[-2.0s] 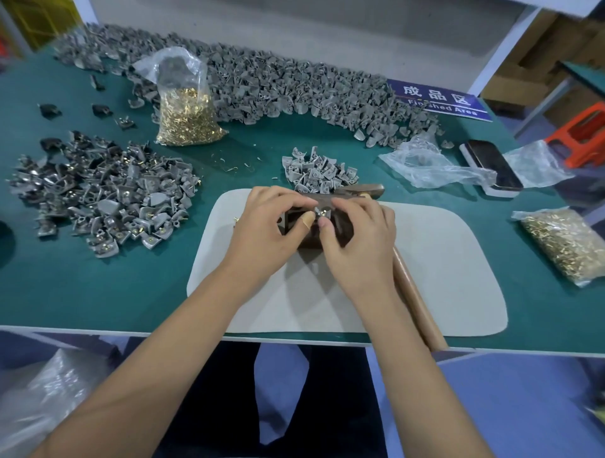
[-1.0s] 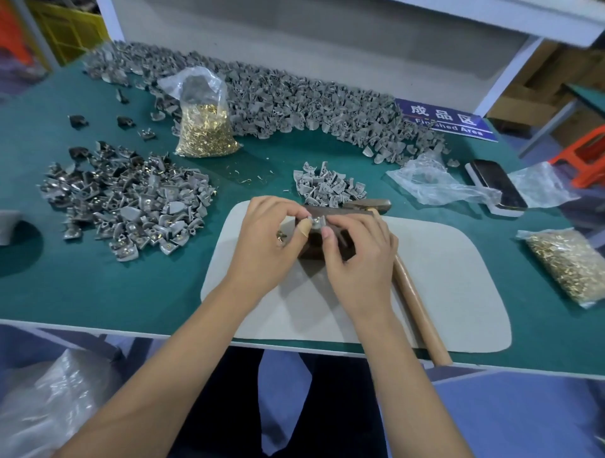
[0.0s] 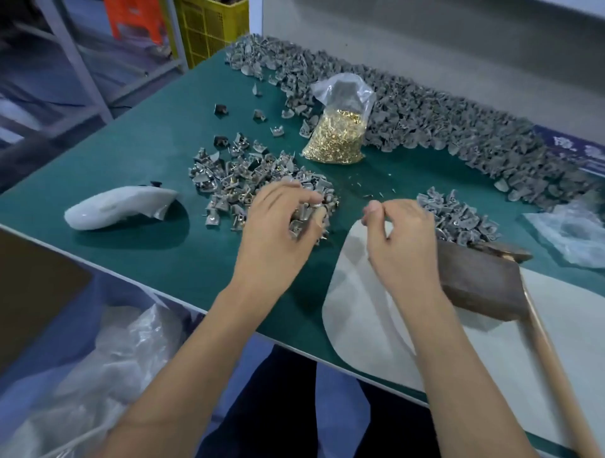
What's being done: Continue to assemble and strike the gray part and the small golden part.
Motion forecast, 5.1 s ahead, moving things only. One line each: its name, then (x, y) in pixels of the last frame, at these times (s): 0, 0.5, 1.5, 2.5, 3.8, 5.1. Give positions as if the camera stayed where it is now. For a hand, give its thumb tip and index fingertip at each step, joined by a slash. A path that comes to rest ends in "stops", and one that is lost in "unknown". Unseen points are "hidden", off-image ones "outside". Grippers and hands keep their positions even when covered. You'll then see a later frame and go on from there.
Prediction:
left hand: (317, 210)/(316, 201) (404, 267)/(404, 245) (446, 234)/(453, 244) (438, 231)/(448, 226) (456, 252)/(467, 243) (463, 249)/(468, 243)
right hand: (378, 203)/(369, 226) (461, 230)/(453, 230) (485, 248)/(482, 239) (513, 248)/(508, 244) (487, 258)/(480, 255) (490, 259)/(485, 257)

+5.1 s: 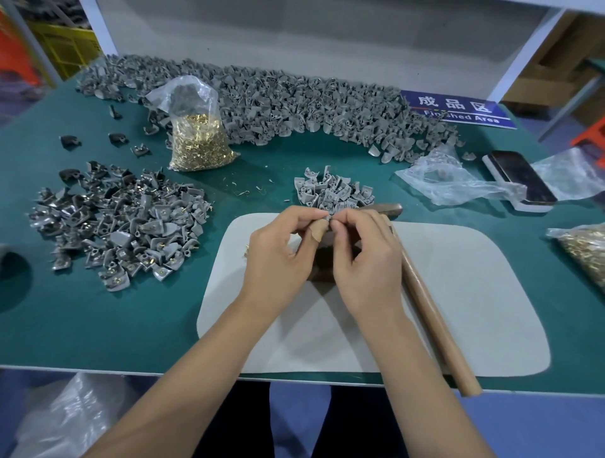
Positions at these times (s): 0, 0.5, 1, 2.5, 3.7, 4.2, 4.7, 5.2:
hammer with wooden handle: (414, 283) (414, 283) (414, 283) (377, 230) (386, 228) (388, 228) (388, 229) (377, 242)
small gray part: (328, 221) (333, 219) (335, 226) (333, 235) stops
left hand: (318, 222)/(321, 214) (324, 222)/(326, 214) (328, 230)/(332, 221) (323, 236)/(322, 237) (333, 235)/(329, 236) stops
right hand: (344, 223)/(340, 223) (347, 222)/(342, 221) (348, 230)/(343, 227) (394, 245)/(379, 228) (404, 248)/(390, 228) (408, 252)/(392, 227) (404, 253)/(389, 231) (397, 256)/(378, 242)

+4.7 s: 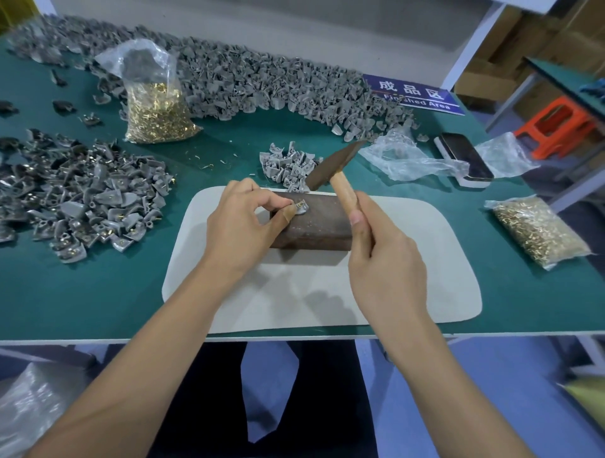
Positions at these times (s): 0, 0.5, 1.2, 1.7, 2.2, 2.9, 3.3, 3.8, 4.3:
hammer with wooden handle: (346, 194) (337, 207) (339, 206) (343, 249) (331, 249) (321, 250) (323, 247) (386, 214) (365, 187)
right hand: (360, 214)/(348, 196) (354, 219)/(338, 208) (355, 218)/(334, 208) (341, 240)/(324, 228) (331, 245)/(314, 231) (322, 243)/(307, 218) (323, 241)/(308, 215) (382, 220)/(383, 186) (347, 187)/(340, 180)

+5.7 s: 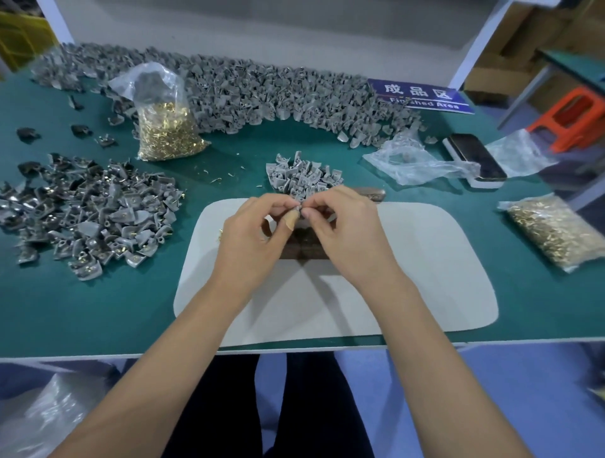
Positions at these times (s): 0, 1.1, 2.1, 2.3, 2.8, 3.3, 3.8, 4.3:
hammer with wooden handle: (372, 195) (372, 195) (381, 174) (359, 193) (341, 204) (343, 197) (335, 210) (365, 207)
small gray part: (300, 209) (302, 211) (309, 220) stops
left hand: (293, 215)/(297, 205) (297, 212)/(298, 204) (301, 219)/(299, 218) (299, 220)/(298, 216) (294, 221)/(296, 218) (295, 220)/(298, 219) (297, 222)/(297, 221) (299, 220)/(301, 218)
right hand: (307, 210)/(302, 210) (311, 212)/(304, 217) (391, 190)/(387, 185) (373, 203)/(364, 221) (357, 213)/(350, 235) (359, 205)/(357, 229) (350, 217)/(348, 238) (383, 223)/(373, 235)

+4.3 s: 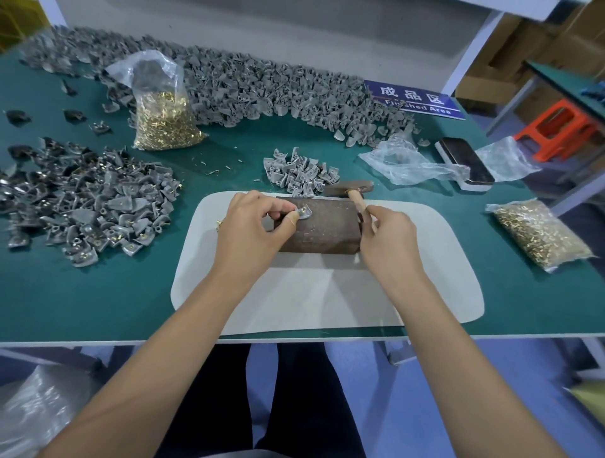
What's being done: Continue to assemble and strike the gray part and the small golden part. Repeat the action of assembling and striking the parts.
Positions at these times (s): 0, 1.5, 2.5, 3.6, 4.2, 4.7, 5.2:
hammer with wooden handle: (359, 204) (375, 248) stops
small gray part: hidden hidden hidden hidden (284, 163) (294, 181) (295, 187)
left hand: (295, 214)/(298, 212) (223, 228)/(224, 212) (240, 230)/(238, 229) (281, 178)/(287, 169) (273, 167)/(288, 156) (300, 188)/(306, 170) (297, 189)/(306, 183)
right hand: (376, 220)/(366, 232) (264, 202)/(255, 205) (291, 186)/(282, 174) (318, 183)/(315, 185) (322, 183)/(318, 184) (307, 193)/(304, 193) (302, 195)/(298, 194)

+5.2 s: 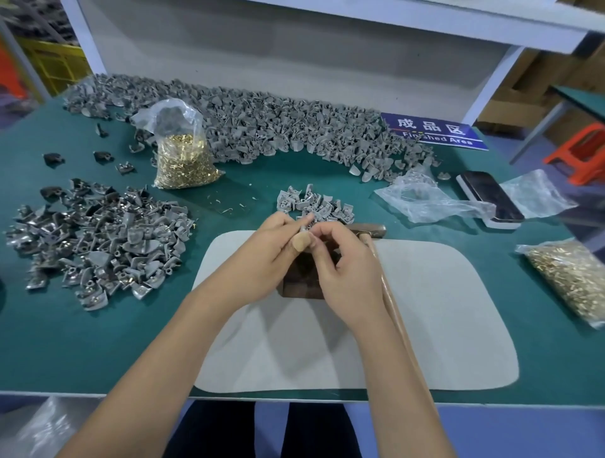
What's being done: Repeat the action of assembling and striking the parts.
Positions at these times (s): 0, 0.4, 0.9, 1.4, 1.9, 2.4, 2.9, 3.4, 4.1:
small gray part: (305, 231) hidden hidden hidden (311, 198) (310, 233) (311, 238) stops
small golden pin: hidden (317, 234) (343, 224) hidden hidden hidden hidden hidden hidden
left hand: (307, 235)/(317, 226) (284, 227)/(297, 217) (298, 224)/(322, 222) (306, 230)/(324, 237) (309, 207)/(312, 203) (301, 239)/(303, 227) (300, 239)/(308, 233) (300, 238)/(305, 232) (297, 236)/(301, 233)
right hand: (312, 239)/(308, 239) (326, 230)/(320, 231) (355, 221)/(349, 224) (352, 221)/(347, 222) (336, 222)/(331, 223) (324, 227)/(320, 230) (323, 234)/(317, 235) (318, 241)/(314, 243) (320, 243)/(316, 244)

